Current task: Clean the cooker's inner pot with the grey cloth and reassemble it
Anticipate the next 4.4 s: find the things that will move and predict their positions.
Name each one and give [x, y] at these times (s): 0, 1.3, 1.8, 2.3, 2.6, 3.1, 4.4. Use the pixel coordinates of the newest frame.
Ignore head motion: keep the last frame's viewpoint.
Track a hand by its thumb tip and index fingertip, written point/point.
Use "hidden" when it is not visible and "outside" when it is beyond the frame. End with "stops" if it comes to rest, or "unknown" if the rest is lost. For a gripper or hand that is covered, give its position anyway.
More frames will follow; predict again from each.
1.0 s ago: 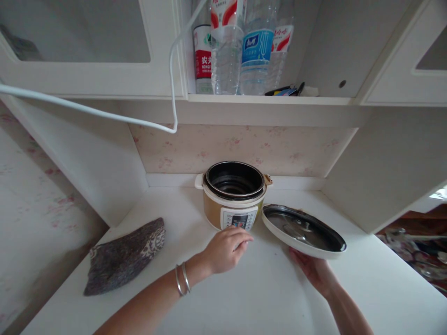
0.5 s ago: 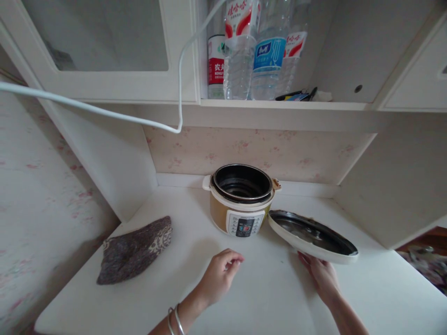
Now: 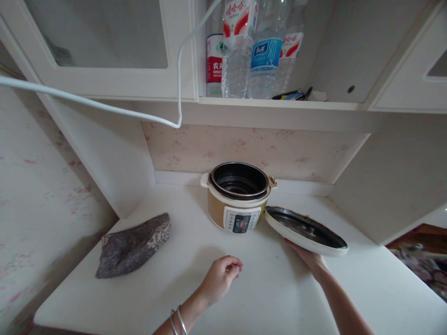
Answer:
round cream and brown cooker lid: hidden [365, 247] [322, 213] [281, 181] [251, 175] [238, 178] [239, 180]
left hand: [240, 266]/[244, 268] [231, 268]/[235, 267] [225, 256]/[228, 255] [217, 248]/[220, 249] [217, 246]/[219, 250] [216, 244]/[218, 248] [206, 175]/[208, 179]

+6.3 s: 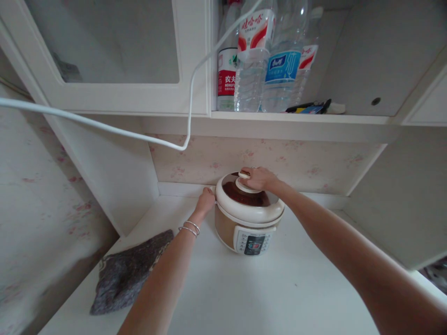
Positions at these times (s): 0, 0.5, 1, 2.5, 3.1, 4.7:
round cream and brown cooker lid: [249, 197] [249, 196] [251, 196] [312, 197] [326, 198] [326, 198]
gold and white electric cooker: [246, 224] [246, 224] [246, 224] [307, 224] [319, 223] [319, 223]
grey patterned cloth: [128, 273] [128, 273] [128, 273] [128, 273] [128, 273] [382, 327]
left hand: [211, 189]/[212, 192] [210, 190]/[212, 192] [210, 189]/[213, 192] [273, 193]/[268, 190] [253, 236]/[254, 233] [227, 282]/[229, 283]
right hand: [239, 178]/[242, 173] [239, 179]/[243, 173] [278, 165]/[271, 171] [291, 294]/[285, 297] [288, 298]/[282, 302] [378, 295]/[380, 293]

